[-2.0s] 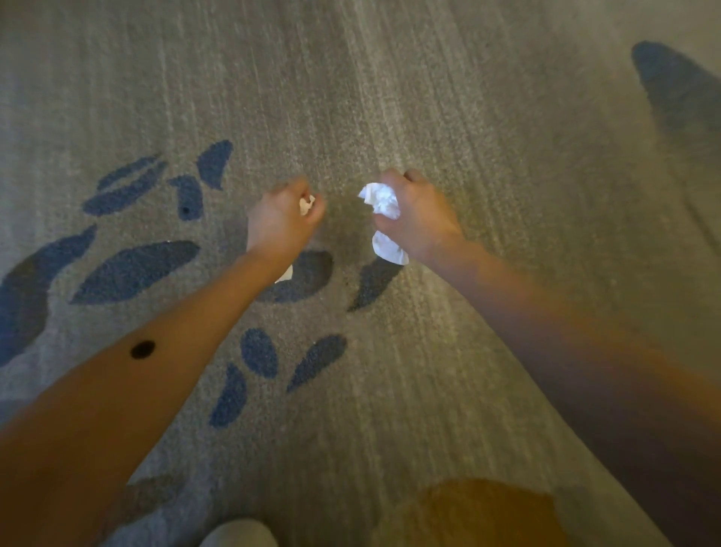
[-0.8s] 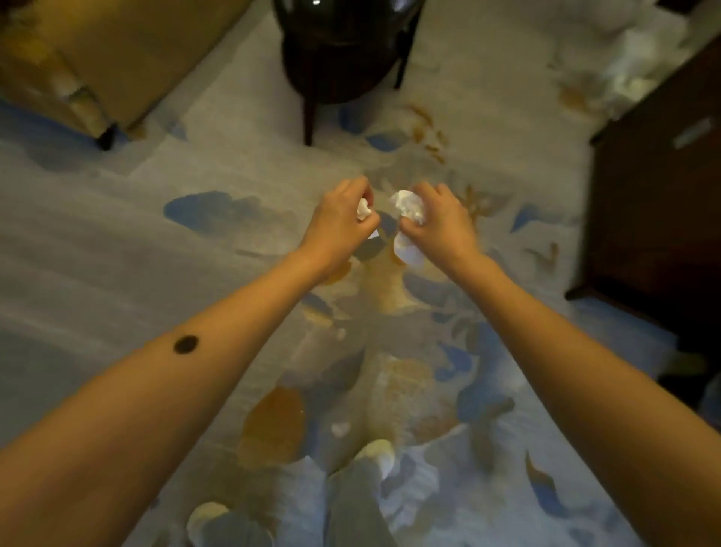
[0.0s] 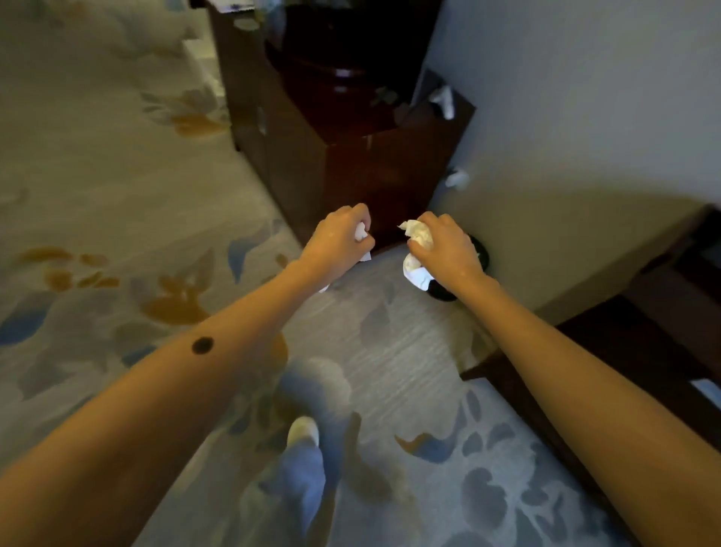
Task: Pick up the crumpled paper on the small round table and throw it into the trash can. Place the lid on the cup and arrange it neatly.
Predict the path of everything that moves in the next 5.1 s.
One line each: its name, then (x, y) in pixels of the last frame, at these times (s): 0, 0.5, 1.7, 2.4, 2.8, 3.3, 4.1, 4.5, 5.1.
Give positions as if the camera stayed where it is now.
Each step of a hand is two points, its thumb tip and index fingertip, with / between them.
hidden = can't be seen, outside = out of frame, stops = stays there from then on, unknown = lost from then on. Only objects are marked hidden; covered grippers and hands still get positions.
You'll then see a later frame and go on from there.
small crumpled white tissue: (360, 235) (493, 171) (462, 230) (467, 235) (467, 235) (467, 235) hidden hidden hidden
large crumpled white tissue: (417, 248) (529, 208) (467, 253) (468, 258) (468, 258) (468, 258) hidden hidden hidden
left hand: (365, 236)/(364, 231) (496, 174)/(495, 173) (472, 241)/(470, 239) (476, 217)/(477, 218) (514, 185)/(513, 185) (663, 136)/(667, 138) outside outside outside
right hand: (411, 239)/(418, 228) (529, 195)/(538, 193) (470, 243)/(475, 246) (483, 230)/(485, 233) (522, 193)/(524, 197) (677, 156)/(691, 162) outside outside outside

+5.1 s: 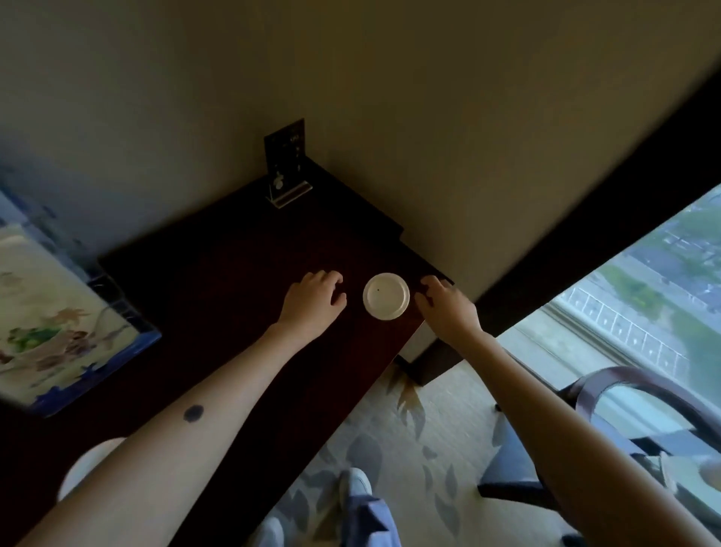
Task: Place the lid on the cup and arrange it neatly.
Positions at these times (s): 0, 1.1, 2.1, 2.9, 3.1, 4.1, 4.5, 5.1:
white ceramic cup: (88, 468) (88, 468) (88, 468) (130, 500) (121, 511) outside hidden hidden
white ceramic cup lid: (386, 297) (290, 279) (4, 470) (50, 533) (46, 544) (100, 536) hidden hidden
left hand: (347, 289)/(343, 274) (269, 264)/(282, 261) (113, 540)/outside (151, 527)/(159, 521) (149, 527)/(159, 525) (314, 401)/(312, 405) outside/(719, 440) outside
right hand: (415, 291)/(422, 274) (300, 261)/(290, 267) (40, 433)/(38, 423) (97, 485)/(93, 471) (96, 489)/(91, 476) (403, 368)/(395, 352) outside outside

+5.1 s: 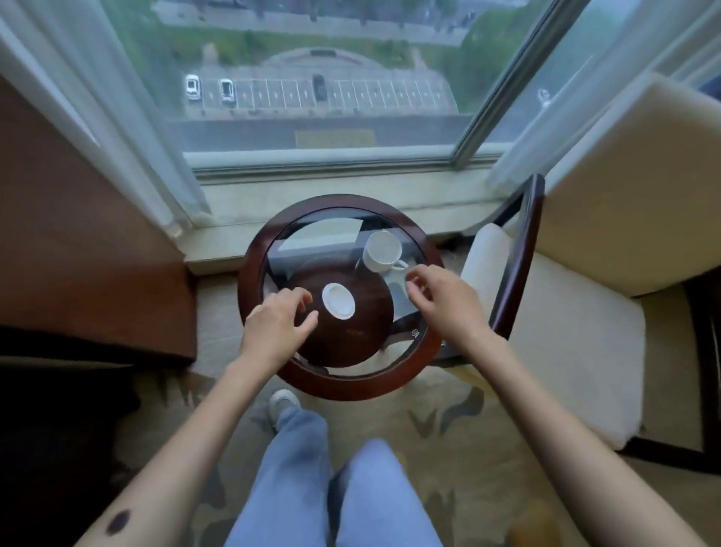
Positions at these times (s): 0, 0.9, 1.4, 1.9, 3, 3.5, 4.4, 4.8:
white ceramic cup: (383, 252) (383, 252) (383, 252) (383, 252) (379, 249) (361, 248) (21, 511) outside
white ceramic cup lid: (338, 301) (341, 297) (356, 242) (379, 222) (379, 231) (356, 237) outside outside
left hand: (315, 310)/(310, 300) (336, 301)/(321, 297) (342, 243)/(345, 236) (364, 235)/(356, 219) (393, 253)/(359, 227) (373, 253)/(332, 229) (85, 496)/outside outside
right hand: (407, 281)/(406, 280) (387, 238)/(382, 241) (377, 231)/(366, 231) (393, 218)/(389, 216) (385, 228)/(382, 228) (367, 215)/(362, 210) (59, 470)/(88, 467) outside

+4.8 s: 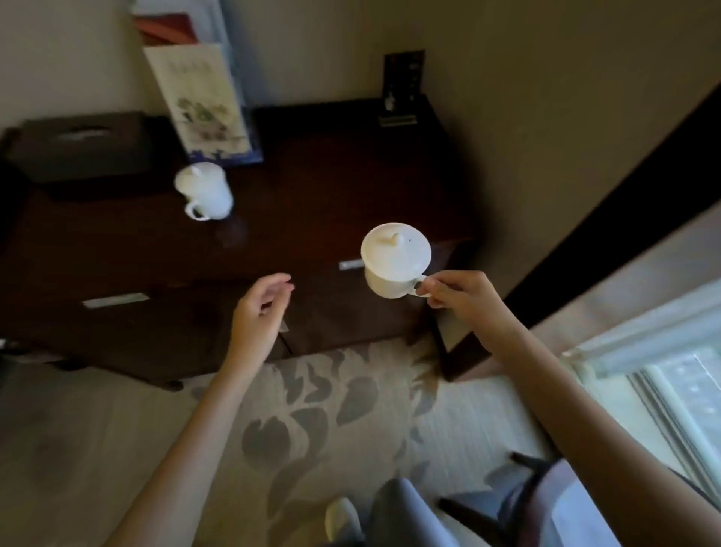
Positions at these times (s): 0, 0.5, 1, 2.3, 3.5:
white ceramic cup: (208, 196) (208, 196) (210, 194) (290, 121) (287, 120)
white ceramic cup lid: (199, 178) (199, 178) (204, 182) (288, 111) (284, 110)
white ceramic cup: (394, 274) (282, 181) (269, 158) (326, 110) (319, 108)
white ceramic cup lid: (395, 250) (283, 170) (270, 153) (329, 109) (323, 107)
left hand: (289, 290)/(293, 277) (180, 210)/(184, 211) (198, 209)/(206, 219) (288, 135)/(293, 136) (289, 130)/(293, 137)
right hand: (425, 281)/(414, 289) (311, 183)/(305, 192) (294, 164)/(292, 174) (336, 127)/(335, 133) (325, 127)/(325, 134)

